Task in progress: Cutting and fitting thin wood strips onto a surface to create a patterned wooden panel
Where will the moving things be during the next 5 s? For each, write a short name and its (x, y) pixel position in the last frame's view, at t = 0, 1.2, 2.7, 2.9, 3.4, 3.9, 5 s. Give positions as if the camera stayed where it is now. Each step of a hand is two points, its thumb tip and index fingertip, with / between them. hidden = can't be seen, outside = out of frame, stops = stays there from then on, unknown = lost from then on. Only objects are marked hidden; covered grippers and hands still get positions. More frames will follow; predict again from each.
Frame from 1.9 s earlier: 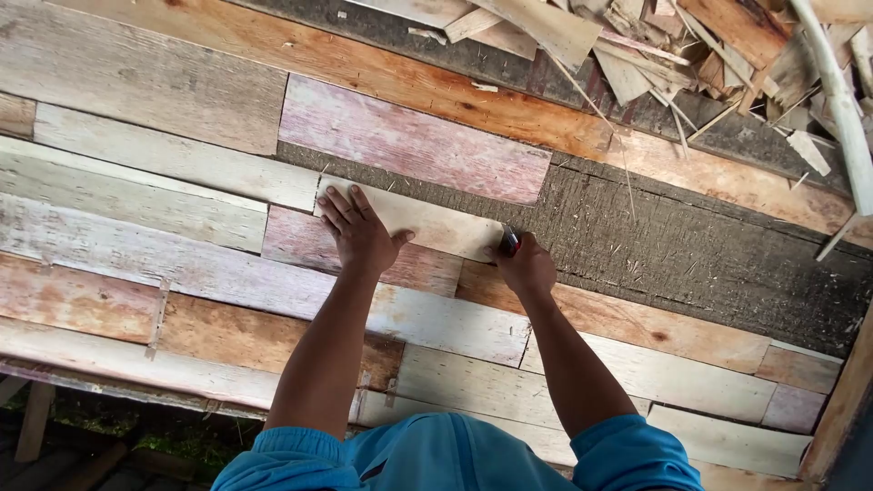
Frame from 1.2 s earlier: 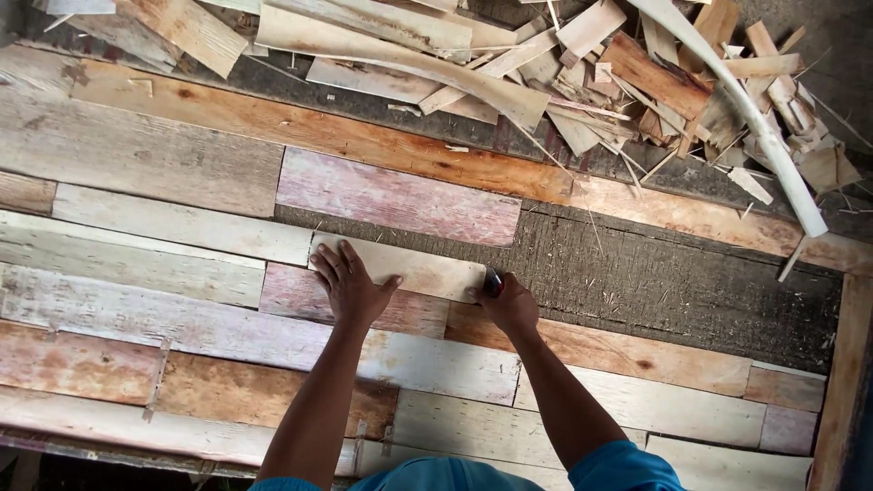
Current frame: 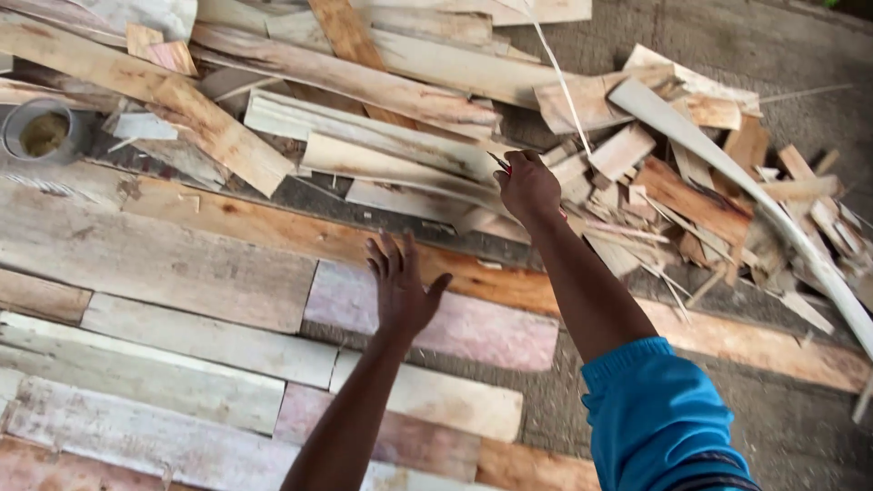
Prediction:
red utility knife: (502, 165) outside outside outside outside (593, 436) (593, 428)
long pale wood veneer strip: (371, 139) (397, 340) outside outside (443, 428) (431, 383) (432, 381)
left hand: (450, 279)/(407, 230) (449, 440)/(443, 433) outside outside/(366, 485) (351, 390)/(317, 394) (352, 364)/(324, 369) (377, 382)/(337, 359)
right hand: (501, 176)/(508, 157) outside outside outside (591, 457)/(600, 452) (572, 406)/(584, 406) (571, 402)/(585, 409)

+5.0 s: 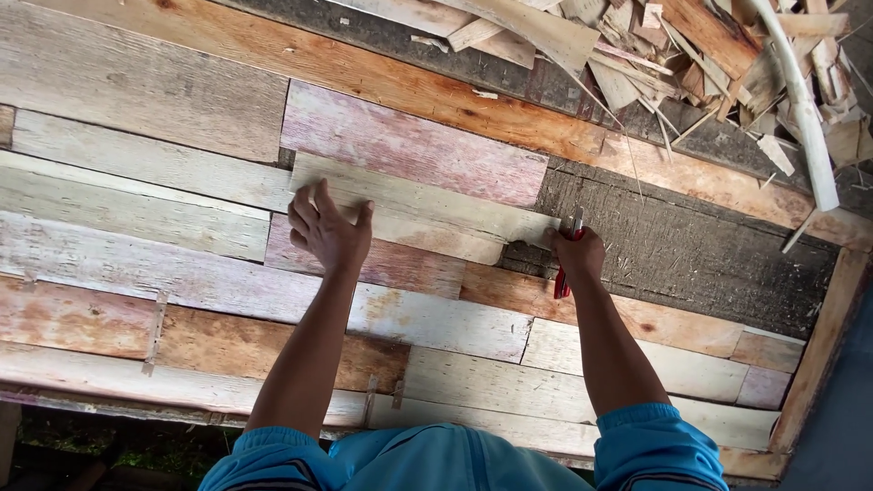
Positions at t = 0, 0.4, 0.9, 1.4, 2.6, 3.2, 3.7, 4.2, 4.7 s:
red utility knife: (569, 254) (568, 232) (571, 230) (572, 232) (556, 223) hidden hidden hidden hidden
left hand: (367, 211)/(325, 184) (374, 211)/(322, 183) (380, 211)/(322, 184) (384, 212)/(322, 183) (387, 213)/(326, 184) (385, 209)/(333, 183) stops
right hand: (552, 232)/(563, 239) (548, 231)/(565, 236) (551, 232)/(567, 235) (551, 232)/(564, 231) (550, 231)/(563, 227) (334, 176)/(338, 168) (333, 173)/(336, 172) (339, 176)/(343, 175) (351, 185)/(355, 178)

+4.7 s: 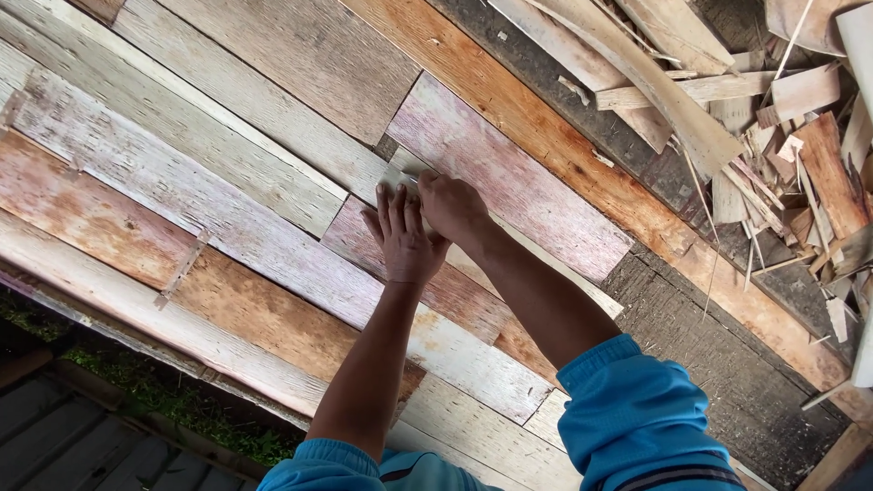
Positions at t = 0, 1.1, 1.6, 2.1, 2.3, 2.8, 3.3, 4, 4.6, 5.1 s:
red utility knife: hidden (444, 197) (457, 207) (480, 217) (479, 221) (481, 220) (498, 231) (536, 260) (558, 280) (572, 292)
long pale wood veneer strip: (505, 239) (492, 235) stops
left hand: (444, 235)/(420, 201) (436, 234)/(419, 201) (450, 228)/(419, 202) (454, 225)/(417, 199) (458, 231)/(419, 199) (459, 231)/(464, 199) (473, 232)/(468, 197) stops
right hand: (425, 196)/(430, 189) (454, 209)/(454, 205) (470, 222)/(470, 216) (493, 233)/(494, 229) (495, 235)/(495, 232) (496, 236)/(496, 234) (518, 251)/(511, 241) (555, 280)/(548, 267) (576, 299)/(571, 289) (585, 311)/(583, 297)

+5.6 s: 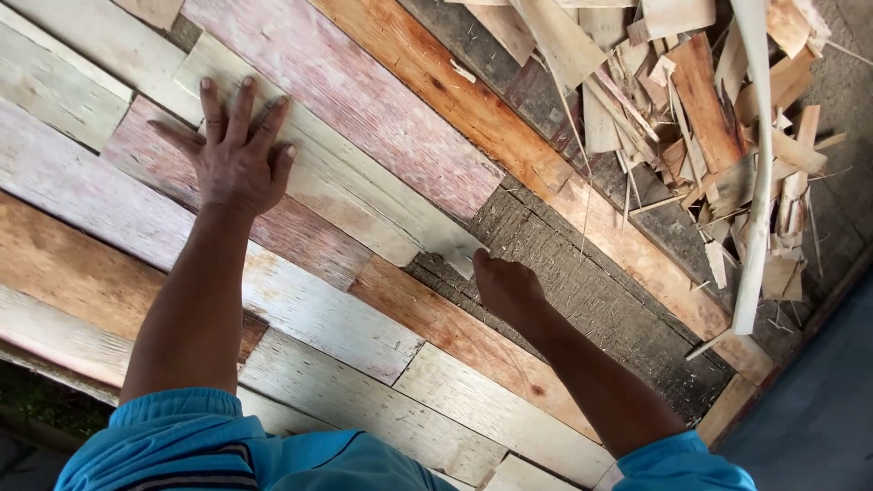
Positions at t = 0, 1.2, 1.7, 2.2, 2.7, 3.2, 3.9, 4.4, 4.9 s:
red utility knife: (472, 258) (477, 332) (457, 462) (409, 423) (246, 413) (304, 392) (314, 387) (320, 395) (306, 401)
long pale wood veneer strip: (330, 154) (411, 112) (501, 307) (444, 245) (243, 229) (375, 251) (363, 211) (400, 220) (376, 216)
pale wood veneer offcut: hidden hidden hidden (383, 179) (229, 183) (269, 212) (329, 138) (349, 151) (358, 190)
left hand: (294, 142)/(291, 96) (388, 288)/(377, 255) (449, 462)/(448, 447) (336, 350)/(336, 354) (207, 334)/(201, 350) (219, 325)/(223, 333) (272, 261)/(278, 266) (281, 273)/(287, 276) (284, 301)/(295, 296)
right hand: (490, 280)/(486, 264) (450, 315)/(457, 310) (444, 442)/(446, 426) (391, 397)/(398, 391) (219, 381)/(233, 377) (290, 357)/(303, 353) (291, 352)/(305, 348) (302, 361)/(314, 356) (286, 367)/(300, 362)

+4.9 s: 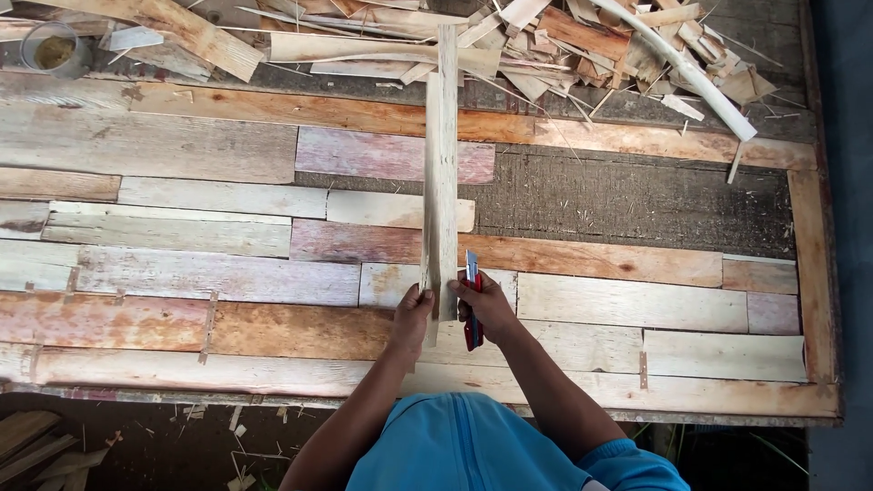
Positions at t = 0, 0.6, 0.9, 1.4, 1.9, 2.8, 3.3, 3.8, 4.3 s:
red utility knife: (472, 300) (506, 217) (519, 125) (452, 248) (442, 263) (477, 227) (515, 221) (520, 203) (522, 210)
long pale wood veneer strip: (447, 170) (515, 109) (524, 59) (448, 145) (453, 141) (448, 178) (416, 179) (408, 187) (403, 189)
pale wood veneer offcut: (431, 209) (525, 145) (500, 77) stops
left hand: (428, 293)/(432, 289) (429, 263)/(434, 264) (424, 246)/(424, 243) (429, 222)/(429, 210) (418, 237)/(420, 223) (380, 203)/(383, 185) (345, 193)/(353, 171) (381, 198)/(382, 175) (381, 192)/(385, 174)
right hand: (450, 282)/(456, 282) (494, 198)/(499, 200) (508, 104)/(511, 107) (436, 234)/(442, 236) (423, 250)/(430, 253) (464, 207)/(473, 205) (502, 202)/(511, 201) (507, 186)/(516, 187) (513, 197)/(518, 199)

